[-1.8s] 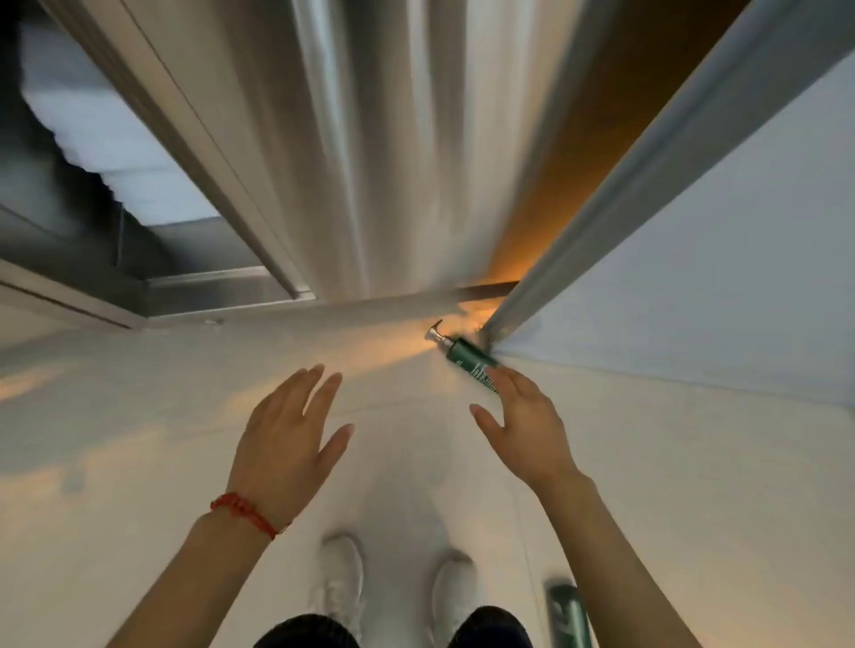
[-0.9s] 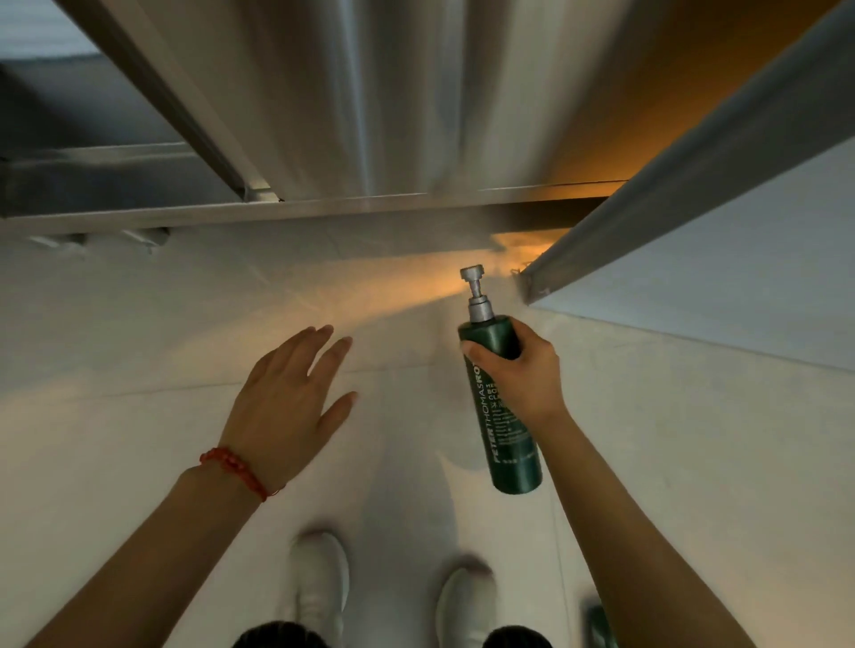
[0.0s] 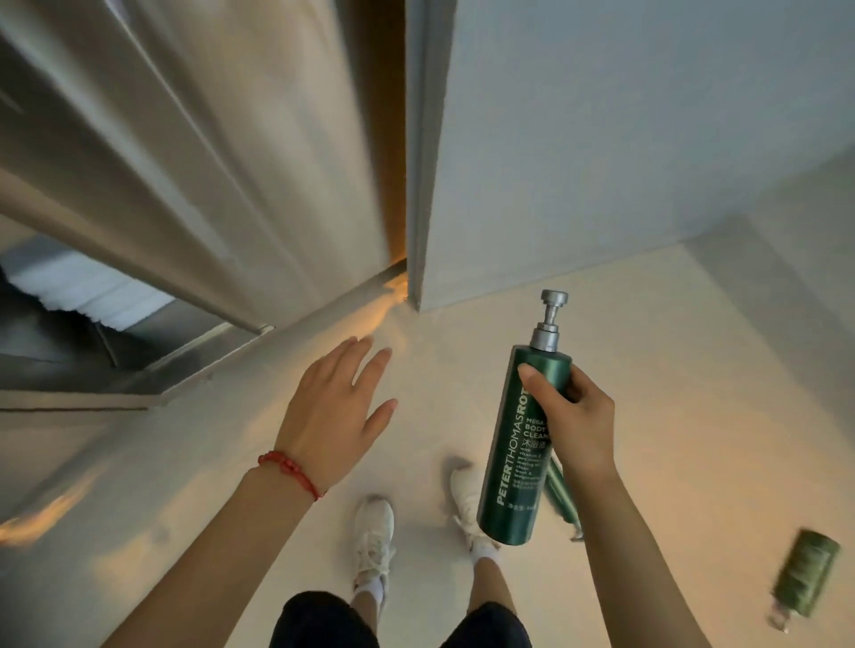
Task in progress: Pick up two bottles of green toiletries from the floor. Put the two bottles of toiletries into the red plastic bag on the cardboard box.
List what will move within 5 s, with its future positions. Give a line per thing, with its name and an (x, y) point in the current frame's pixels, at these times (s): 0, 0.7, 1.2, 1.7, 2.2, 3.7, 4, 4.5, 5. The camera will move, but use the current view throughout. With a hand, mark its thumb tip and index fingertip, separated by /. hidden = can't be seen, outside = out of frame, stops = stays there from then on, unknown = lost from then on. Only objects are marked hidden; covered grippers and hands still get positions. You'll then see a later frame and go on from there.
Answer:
green pump bottle: (524, 441) outside outside (575, 614) (579, 638) hidden hidden hidden hidden
green pump bottle: (560, 489) (560, 489) (560, 489) (542, 477) (561, 512) hidden hidden hidden hidden
left hand: (385, 407)/(378, 358) (727, 537)/(759, 504) (668, 544)/(674, 528) (570, 521)/(576, 508) (604, 556)/(611, 555) unknown
right hand: (521, 370)/(526, 370) outside outside (602, 630)/(591, 626) (602, 647)/outside unknown

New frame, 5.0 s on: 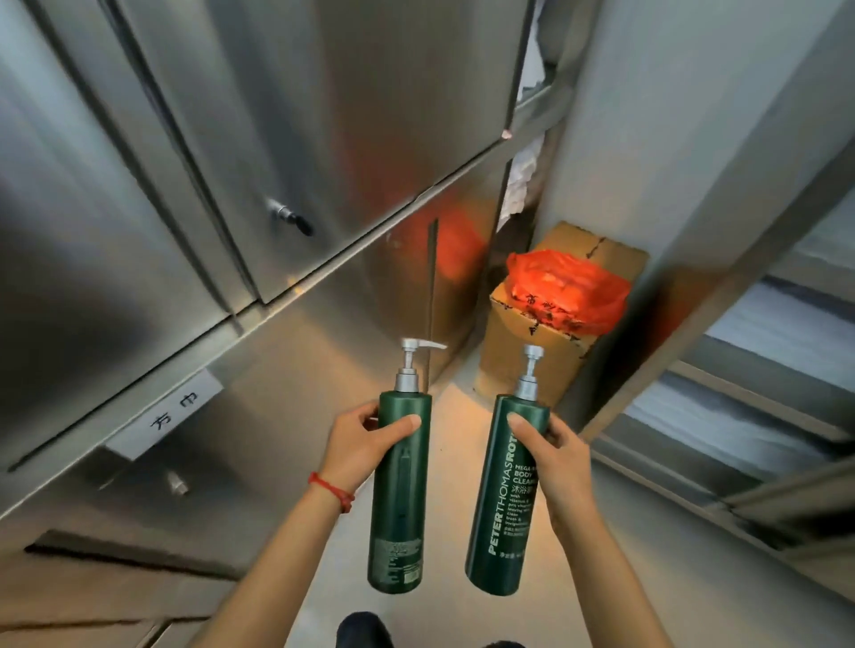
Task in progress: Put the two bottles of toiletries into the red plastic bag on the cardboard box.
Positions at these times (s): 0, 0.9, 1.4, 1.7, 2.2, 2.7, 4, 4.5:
green pump bottle: (508, 490) (640, 309) (620, 260) (612, 251) (607, 257) (604, 265) (597, 270) (597, 270)
green pump bottle: (399, 488) (567, 288) (574, 233) (580, 234) (580, 251) (580, 255) stops
left hand: (417, 418)/(410, 409) (584, 252)/(583, 244) (588, 217)/(592, 201) (592, 227)/(589, 212) (585, 255)/(584, 239) (586, 256)/(583, 242) (567, 248)/(553, 236) (507, 281)/(488, 266)
right hand: (507, 418)/(510, 413) (653, 258)/(657, 257) (627, 223)/(638, 220) (613, 232)/(636, 225) (595, 248)/(619, 236) (590, 257)/(613, 243) (603, 254)/(611, 246) (544, 270)/(542, 253)

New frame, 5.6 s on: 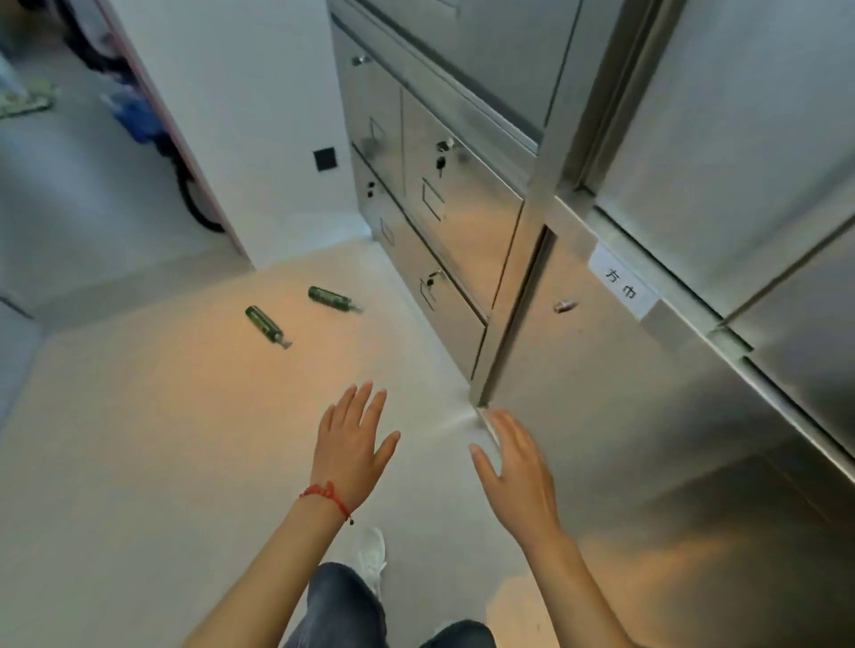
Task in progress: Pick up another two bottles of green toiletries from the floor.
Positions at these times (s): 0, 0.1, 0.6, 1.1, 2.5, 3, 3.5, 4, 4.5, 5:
green pump bottle: (265, 323) (265, 323) (265, 323) (265, 323) (265, 323) (265, 323) (265, 323) (265, 323) (263, 322) (266, 290)
left hand: (395, 428)/(382, 386) (359, 420)/(342, 381) (219, 336)/(199, 310) (156, 270)/(136, 255) (138, 118)/(141, 106) (212, 129)/(229, 120) (240, 182)/(259, 179) (272, 263)/(286, 264) (280, 294)/(292, 292) (284, 270)/(297, 267)
right hand: (473, 443)/(488, 407) (435, 427)/(448, 391) (290, 326)/(301, 299) (219, 241)/(226, 224) (180, 131)/(196, 129) (234, 153)/(255, 159) (231, 216)/(243, 230) (262, 303)/(267, 315) (278, 325)/(274, 331) (279, 293)/(282, 297)

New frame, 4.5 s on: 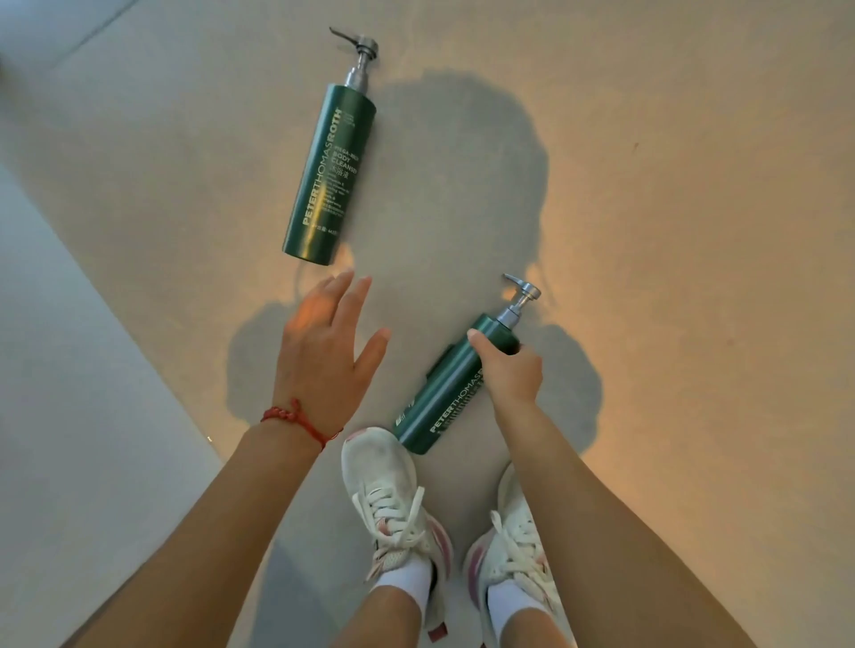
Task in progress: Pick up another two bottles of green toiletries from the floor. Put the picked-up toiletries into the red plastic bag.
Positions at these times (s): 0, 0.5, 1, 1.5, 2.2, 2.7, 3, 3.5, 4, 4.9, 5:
green pump bottle: (456, 383) (561, 326) outside (495, 67) hidden hidden hidden hidden hidden hidden hidden
left hand: (385, 329)/(363, 282) (341, 243)/(291, 157) outside (369, 111)/(340, 106) unknown
right hand: (470, 329)/(481, 342) (590, 211)/(615, 186) outside outside/(523, 4) unknown

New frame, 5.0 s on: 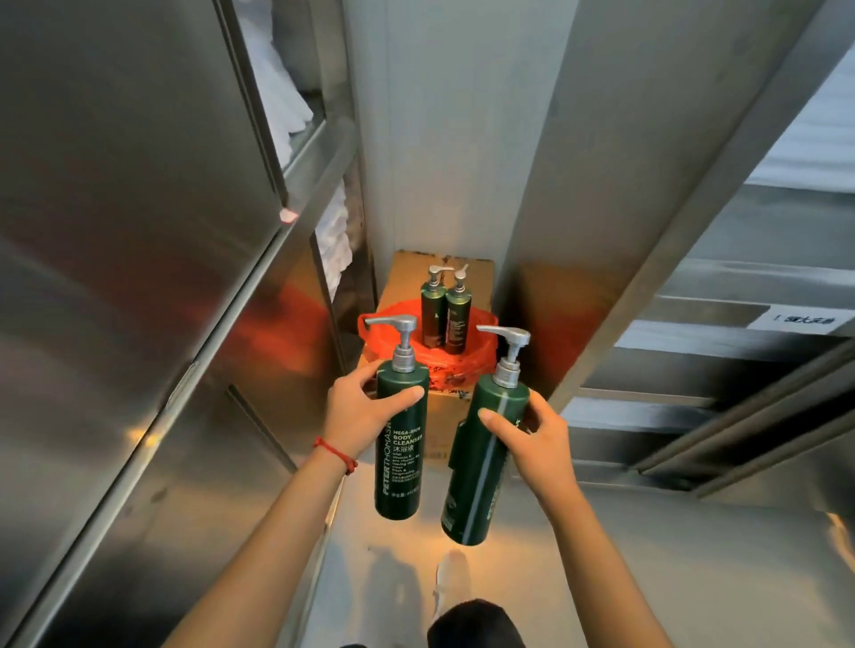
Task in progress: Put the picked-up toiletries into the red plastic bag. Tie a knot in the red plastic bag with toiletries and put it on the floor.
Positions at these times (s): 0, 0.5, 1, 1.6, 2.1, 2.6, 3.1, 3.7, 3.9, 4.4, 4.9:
green pump bottle: (484, 457) (469, 293) (451, 267) (440, 280) (440, 290) (435, 286) stops
green pump bottle: (401, 438) (410, 313) (401, 283) (409, 292) (416, 310) stops
red plastic bag: (436, 345) (436, 345) (436, 345) (436, 345) (436, 345) (436, 345) (436, 345) (436, 345) (431, 342) (433, 351) (438, 301)
left hand: (420, 392)/(408, 363) (422, 294)/(409, 268) (410, 289)/(400, 260) (420, 298)/(411, 283) (422, 320)/(414, 299) (422, 322)/(411, 300) (422, 321)/(409, 299) (386, 308)/(376, 299) (374, 306)/(368, 301) (374, 318)/(374, 315) (394, 246)/(397, 240)
right hand: (477, 414)/(493, 389) (460, 307)/(479, 282) (440, 299)/(464, 282) (432, 314)/(451, 298) (431, 324)/(450, 310) (429, 322)/(451, 310) (431, 320)/(451, 309) (476, 317)/(489, 313) (484, 318)/(499, 318) (490, 321)/(490, 326) (492, 250)/(485, 247)

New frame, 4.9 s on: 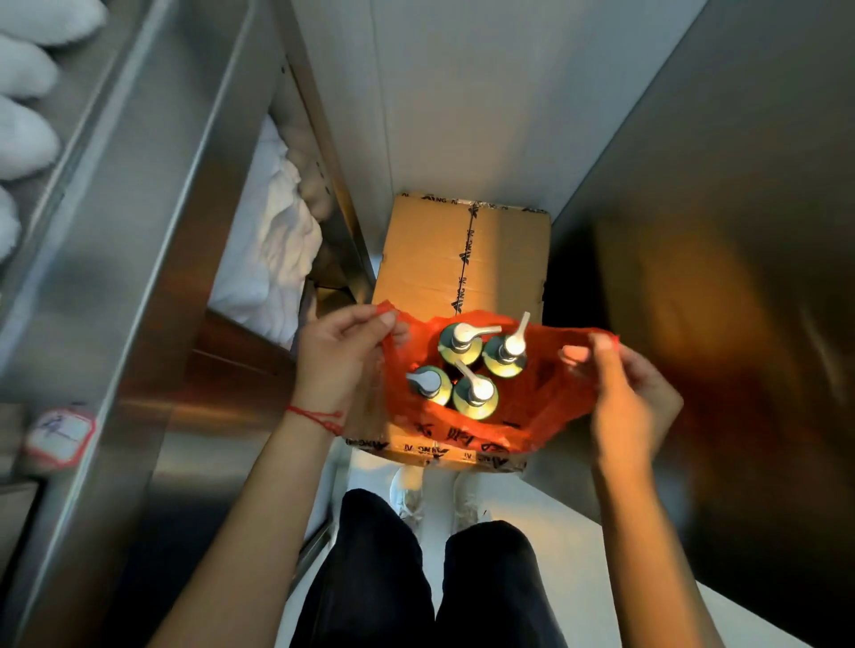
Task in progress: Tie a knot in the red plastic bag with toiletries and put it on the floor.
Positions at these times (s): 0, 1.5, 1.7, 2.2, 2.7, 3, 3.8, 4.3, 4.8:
red plastic bag: (474, 383) (488, 366) (481, 360) (474, 361) (460, 365) (463, 366) (475, 362) (480, 367) (492, 367)
left hand: (390, 316)/(395, 310) (501, 301)/(514, 299) (505, 282)/(511, 299) (466, 273)/(476, 285) (467, 278)/(480, 287) (472, 281)/(483, 275) (440, 290)/(452, 299) (449, 292)/(456, 283) (508, 294)/(517, 307)
right hand: (598, 333)/(587, 332) (489, 266)/(488, 264) (512, 281)/(506, 262) (512, 297)/(517, 300) (461, 320)/(483, 282) (467, 316)/(483, 342) (526, 299)/(523, 297) (548, 300)/(550, 293) (512, 283)/(519, 260)

